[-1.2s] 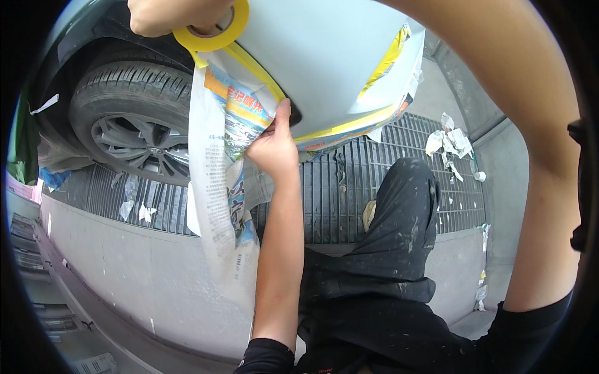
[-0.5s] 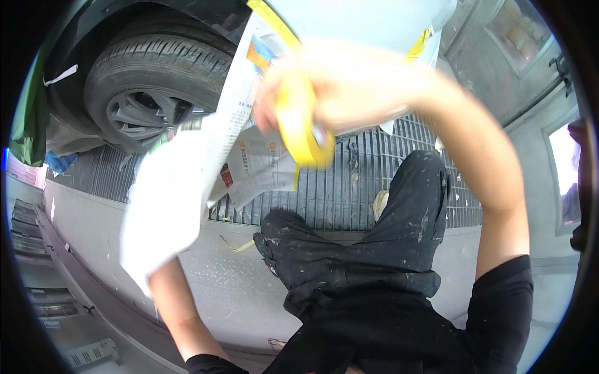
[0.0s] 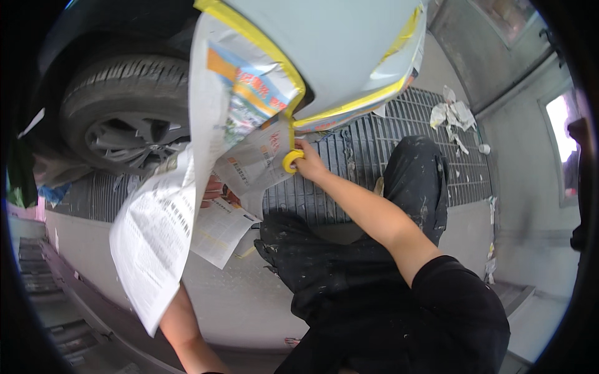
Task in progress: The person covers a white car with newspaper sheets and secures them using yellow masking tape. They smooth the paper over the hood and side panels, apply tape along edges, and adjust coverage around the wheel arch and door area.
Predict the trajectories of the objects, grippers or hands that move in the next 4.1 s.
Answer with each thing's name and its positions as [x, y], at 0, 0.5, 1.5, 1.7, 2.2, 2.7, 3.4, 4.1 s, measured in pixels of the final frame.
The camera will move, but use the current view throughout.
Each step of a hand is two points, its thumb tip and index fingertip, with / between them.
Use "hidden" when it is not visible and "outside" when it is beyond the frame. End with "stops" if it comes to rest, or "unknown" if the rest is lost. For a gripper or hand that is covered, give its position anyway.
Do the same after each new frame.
yellow masking tape roll: [293, 161] [299, 145] [312, 168] [320, 172] [192, 120] [123, 96] [51, 67] [58, 56]
newspaper sheet with colorful blue and orange pictures: [198, 159] [209, 132] [209, 132] [209, 132] [145, 147] [149, 129] [177, 94] [161, 99]
left hand: [197, 186]/[208, 179] [267, 122]/[285, 127] [280, 132]/[296, 129] [271, 169]/[278, 158] [106, 168]/[115, 162] [105, 162]/[113, 161] [103, 121]/[107, 122] [72, 90]/[93, 106]
right hand: [291, 159]/[290, 144] [304, 146]/[307, 139] [313, 169]/[315, 163] [316, 172]/[319, 166] [197, 136]/[179, 119] [130, 106]/[111, 103] [51, 67]/[52, 55] [58, 44]/[65, 36]

